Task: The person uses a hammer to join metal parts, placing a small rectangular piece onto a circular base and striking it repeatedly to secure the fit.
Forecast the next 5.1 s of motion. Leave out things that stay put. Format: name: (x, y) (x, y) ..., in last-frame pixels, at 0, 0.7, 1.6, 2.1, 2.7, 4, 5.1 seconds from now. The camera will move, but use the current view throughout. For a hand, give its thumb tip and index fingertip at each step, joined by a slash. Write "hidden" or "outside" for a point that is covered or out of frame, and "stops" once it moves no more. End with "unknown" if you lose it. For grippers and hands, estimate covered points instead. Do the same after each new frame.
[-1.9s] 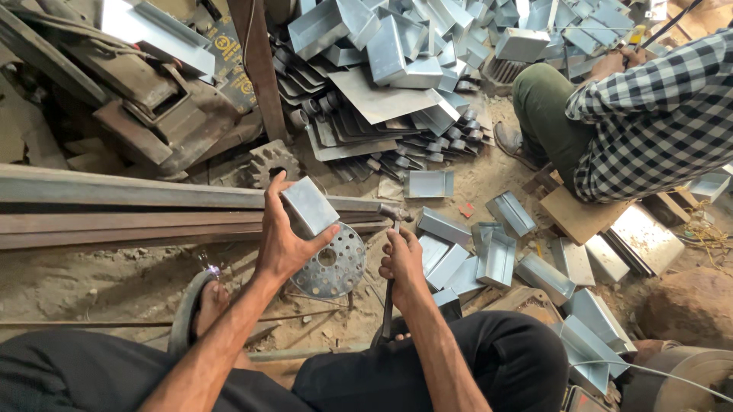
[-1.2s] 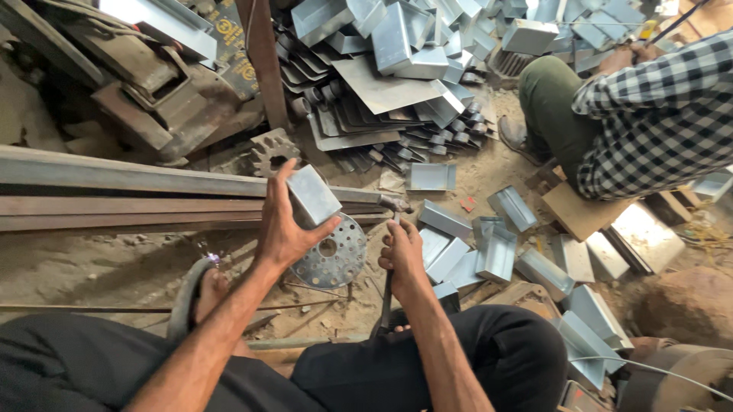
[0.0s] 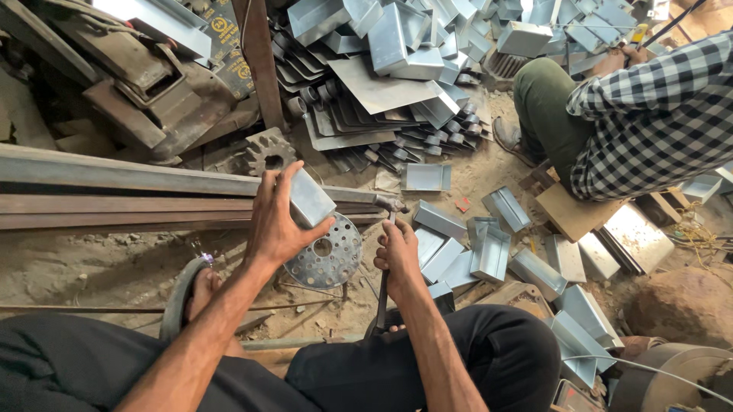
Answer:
small rectangular sheet-metal box: (309, 198) (308, 196) (329, 222) (329, 218) stops
ball-peen hammer: (388, 248) (387, 249) (398, 247) (395, 247) (394, 245) (404, 232) (443, 221)
left hand: (335, 225)/(299, 162) (332, 224)/(290, 160) (311, 238)/(316, 189) (300, 217)/(306, 220) (299, 215)/(303, 221) (298, 203)/(300, 220) (316, 215)/(313, 218)
right hand: (386, 224)/(387, 218) (385, 223)/(386, 217) (398, 223)/(396, 216) (393, 223)/(392, 217) (392, 222)/(393, 214) (407, 209)/(406, 210) (422, 201)/(436, 204)

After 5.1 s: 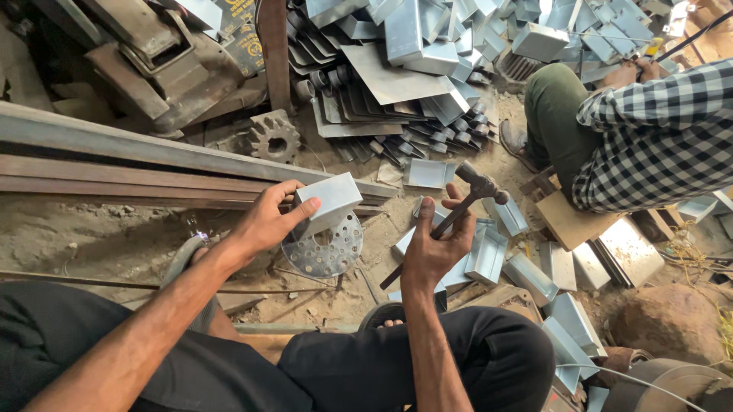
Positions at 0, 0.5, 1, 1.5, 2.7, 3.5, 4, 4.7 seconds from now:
small rectangular sheet-metal box: (326, 204) (326, 201) (326, 201) (327, 202) (312, 204) (316, 203) (317, 194) (312, 191)
ball-peen hammer: (447, 222) (446, 219) (445, 218) (446, 220) (379, 223) (379, 225) (370, 225) (402, 207)
left hand: (318, 202)/(314, 205) (321, 208)/(315, 199) (317, 201)/(312, 207) (318, 202)/(311, 208) (292, 182)/(290, 201) (311, 199)/(281, 179) (337, 237)/(298, 164) (326, 220)/(289, 165)
right hand: (428, 200)/(442, 204) (424, 199)/(438, 204) (422, 198)/(436, 201) (423, 199)/(435, 203) (350, 213)/(365, 215) (347, 217)/(356, 211) (341, 220)/(356, 215) (395, 208)/(392, 175)

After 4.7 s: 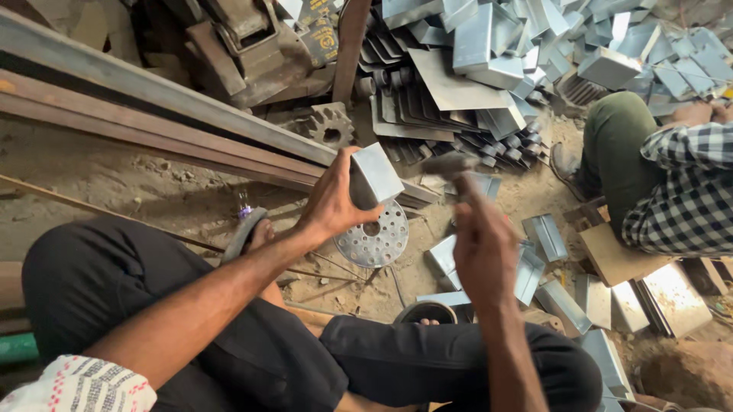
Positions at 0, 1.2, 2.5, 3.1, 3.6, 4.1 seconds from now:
small rectangular sheet-metal box: (374, 176) (359, 207) (348, 212) (351, 218) (351, 213) (351, 211)
ball-peen hammer: (467, 206) (452, 216) (441, 209) (432, 219) (422, 231) (440, 214)
left hand: (382, 206)/(358, 148) (365, 208)/(364, 192) (363, 210)/(333, 204) (364, 197)/(333, 196) (361, 184)/(347, 183) (367, 203)/(333, 212)
right hand: (460, 206)/(463, 174) (448, 212)/(450, 193) (432, 202)/(443, 206) (421, 208)/(427, 213) (414, 228)/(416, 222) (431, 208)/(438, 210)

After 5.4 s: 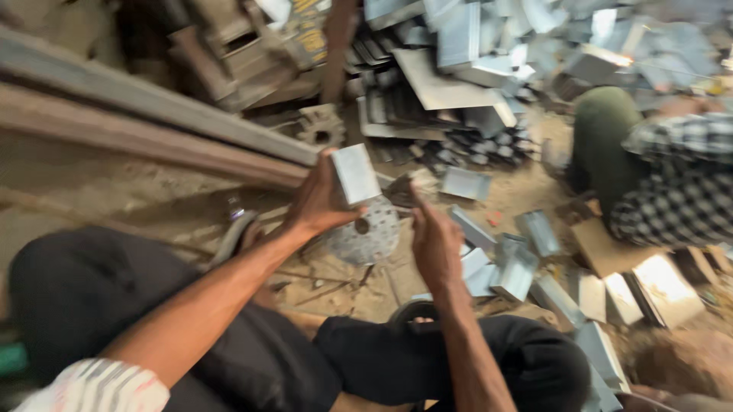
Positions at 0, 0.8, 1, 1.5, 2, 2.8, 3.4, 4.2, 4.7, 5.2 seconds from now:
small rectangular sheet-metal box: (354, 175) (358, 174) (359, 179) (368, 174) (359, 177) (343, 217) (320, 224) (335, 217) stops
ball-peen hammer: (421, 217) (456, 213) (403, 226) (437, 198) (436, 199) (437, 195) (399, 216) (406, 202) (464, 136) (430, 168)
left hand: (364, 210)/(335, 152) (362, 214)/(331, 149) (369, 213)/(331, 144) (367, 219)/(336, 152) (366, 218)/(330, 149) (361, 212)/(338, 161) (341, 201)/(322, 199) (347, 200)/(343, 216) (353, 205)/(340, 211) (350, 207)/(333, 220)
right hand: (414, 214)/(412, 183) (449, 212)/(460, 183) (406, 240)/(388, 198) (429, 220)/(417, 204) (436, 214)/(424, 182) (432, 193)/(445, 164) (393, 215)/(398, 209) (396, 195)/(401, 198) (430, 151)/(428, 157) (422, 165)/(427, 173)

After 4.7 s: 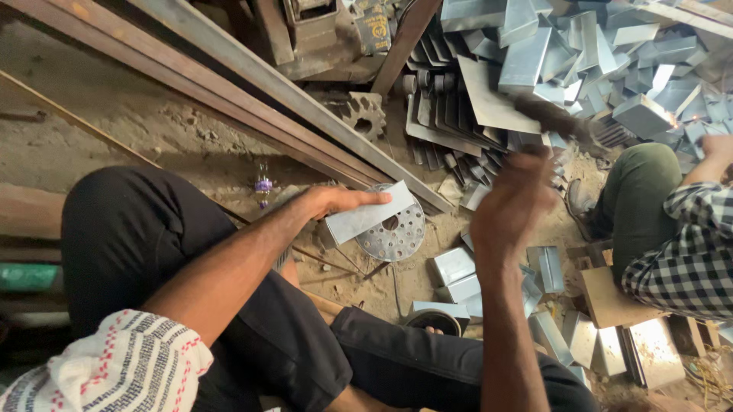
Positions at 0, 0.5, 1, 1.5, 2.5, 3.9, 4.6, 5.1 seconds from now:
small rectangular sheet-metal box: (369, 212) (370, 208) (370, 210) (368, 212) (366, 208) (393, 166) (364, 163) (385, 154)
ball-peen hammer: (529, 160) (487, 184) (502, 184) (487, 199) (442, 227) (461, 211) (441, 204) (421, 211)
left hand: (388, 199)/(368, 201) (385, 201)/(359, 209) (387, 201)/(355, 207) (383, 202)/(352, 208) (384, 198)/(354, 206) (391, 204)/(366, 135) (380, 200)/(357, 134) (395, 192)/(381, 128)
right hand: (492, 166)/(485, 171) (481, 178)/(481, 187) (495, 187)/(491, 190) (479, 199)/(475, 207) (430, 219)/(436, 217) (452, 218)/(460, 185) (439, 223)/(451, 182) (420, 231)/(420, 186)

